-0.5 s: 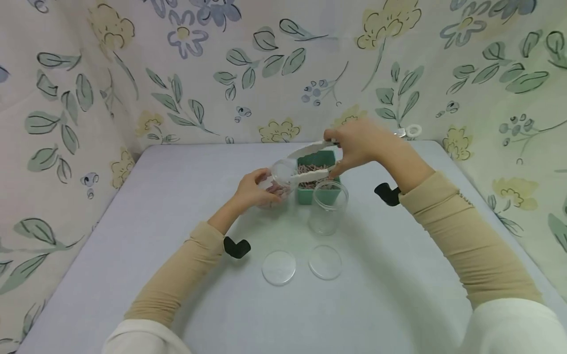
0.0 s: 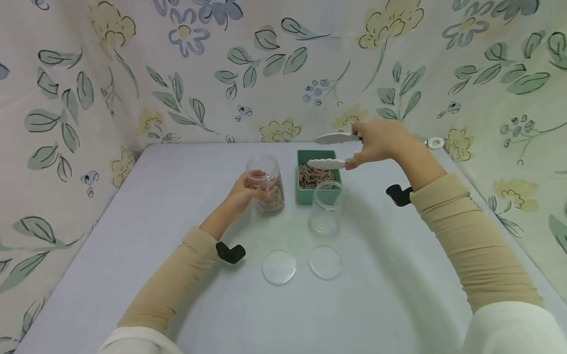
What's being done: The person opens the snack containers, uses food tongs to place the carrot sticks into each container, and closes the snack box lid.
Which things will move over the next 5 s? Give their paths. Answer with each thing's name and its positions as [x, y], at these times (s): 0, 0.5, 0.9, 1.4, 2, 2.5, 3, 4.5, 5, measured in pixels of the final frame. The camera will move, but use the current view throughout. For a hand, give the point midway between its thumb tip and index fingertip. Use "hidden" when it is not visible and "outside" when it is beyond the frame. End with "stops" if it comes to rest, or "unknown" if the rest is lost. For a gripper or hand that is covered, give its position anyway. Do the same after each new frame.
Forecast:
metal tongs with white tips: [368, 147] [368, 154] [369, 155] [371, 156] [374, 159] [373, 161] [372, 161] [353, 157] [353, 160]
clear plastic jar: [267, 185] [269, 197] [268, 201] stops
clear plastic jar: [327, 207] [327, 207] [327, 207] [327, 207] [327, 207] [327, 207] [325, 212] hidden [317, 215]
left hand: [265, 184] [267, 198] [266, 204] [265, 180] [309, 198] [325, 210] [323, 211] unknown
right hand: [352, 153] [352, 159] [354, 159] [356, 158] [358, 162] [357, 163] [357, 162] [338, 171] [336, 171]

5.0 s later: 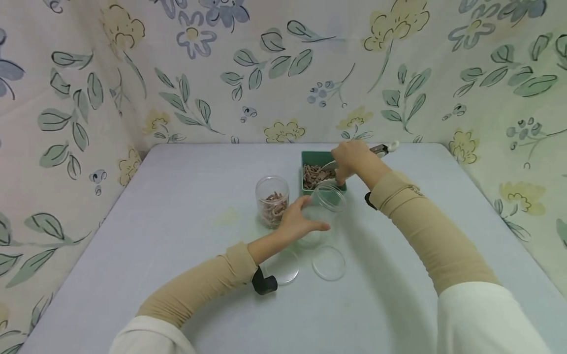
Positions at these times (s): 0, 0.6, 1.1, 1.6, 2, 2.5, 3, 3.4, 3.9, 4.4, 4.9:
metal tongs with white tips: [357, 161] [356, 165] [357, 165] [359, 164] [364, 161] [369, 159] [376, 157] [385, 152] [394, 157] [392, 161] [394, 155]
bunch of pinkish carrot sticks: hidden hidden [323, 175] [322, 174] [323, 171] [326, 171] [328, 167] [329, 163] [333, 168] [337, 181] [338, 182]
right hand: [340, 172] [342, 177] [344, 178] [345, 175] [347, 169] [351, 171] [355, 168] [363, 160] [374, 165] [370, 176] [372, 171]

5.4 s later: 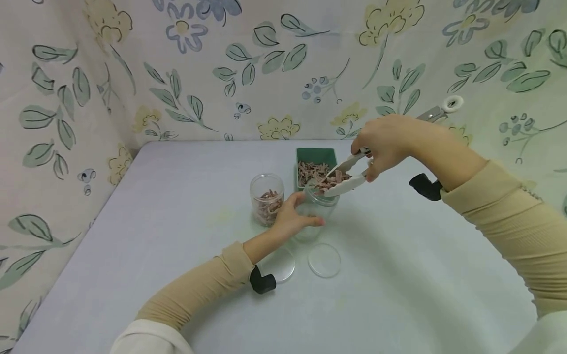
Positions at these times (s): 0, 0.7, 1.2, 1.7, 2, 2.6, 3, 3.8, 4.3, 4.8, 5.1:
metal tongs with white tips: [383, 148] [349, 169] [364, 158] [382, 135] [355, 148] [337, 155] [343, 157] [345, 163] stops
bunch of pinkish carrot sticks: [332, 181] [319, 204] [312, 218] stops
right hand: [361, 170] [341, 191] [348, 181] [355, 143] [336, 155] [324, 163] [325, 164] [327, 168] [330, 172] stops

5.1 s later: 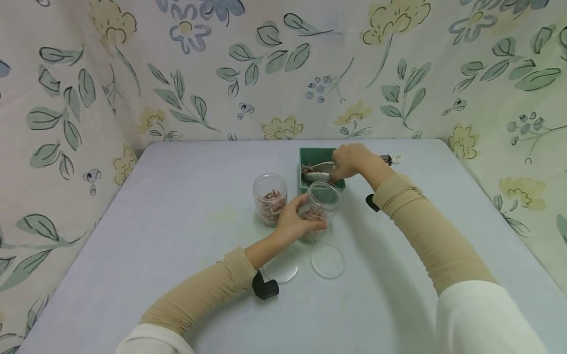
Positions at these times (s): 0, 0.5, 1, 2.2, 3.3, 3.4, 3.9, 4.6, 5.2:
metal tongs with white tips: [351, 165] [357, 164] [369, 161] [393, 163] [397, 173] [397, 173] [384, 168] [388, 151] [372, 146]
bunch of pinkish carrot sticks: [309, 171] [310, 167] [316, 160] [319, 166] [323, 183] [324, 183] [324, 190] [313, 208] hidden
right hand: [336, 175] [340, 172] [350, 163] [369, 168] [371, 188] [370, 188] [360, 191] [364, 168] [352, 150]

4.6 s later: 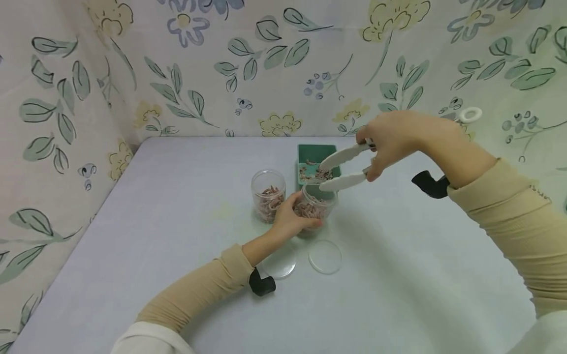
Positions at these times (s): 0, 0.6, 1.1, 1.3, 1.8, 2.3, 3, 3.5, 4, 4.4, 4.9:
metal tongs with white tips: [392, 147] [373, 142] [376, 148] [374, 165] [364, 179] [363, 190] stops
clear plastic jar: [268, 195] [268, 195] [268, 195] [268, 195] [268, 195] [268, 195] [268, 195] [268, 195] [268, 197] [268, 196] [266, 207]
round clear plastic lid: [279, 261] [279, 261] [279, 261] [279, 261] [279, 261] [279, 261] [279, 261] [279, 261] [276, 263] [277, 259] [287, 193]
left hand: [314, 207] [310, 211] [313, 210] [314, 209] [315, 208] [314, 205] [301, 212] [249, 212] [263, 197] [268, 196] [271, 205]
right hand: [363, 165] [351, 147] [370, 134] [370, 152] [358, 173] [359, 181] [368, 169] [304, 205] [271, 268] [272, 258] [292, 193]

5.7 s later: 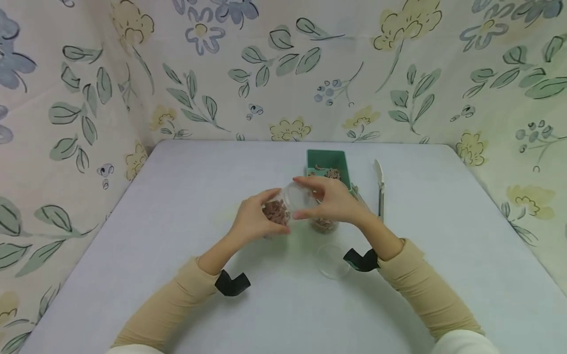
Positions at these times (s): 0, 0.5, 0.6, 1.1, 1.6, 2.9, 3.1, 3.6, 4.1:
clear plastic jar: [279, 210] [291, 220] [297, 226] [286, 208] [287, 219] [281, 207] stops
round clear plastic lid: [298, 200] [304, 202] [308, 206] [291, 185] [298, 202] [280, 196] stops
left hand: [285, 210] [291, 216] [294, 220] [284, 206] [288, 217] [277, 208] stops
right hand: [294, 198] [304, 167] [300, 177] [310, 184] [292, 200] [276, 208] [299, 238] [329, 265] [329, 256]

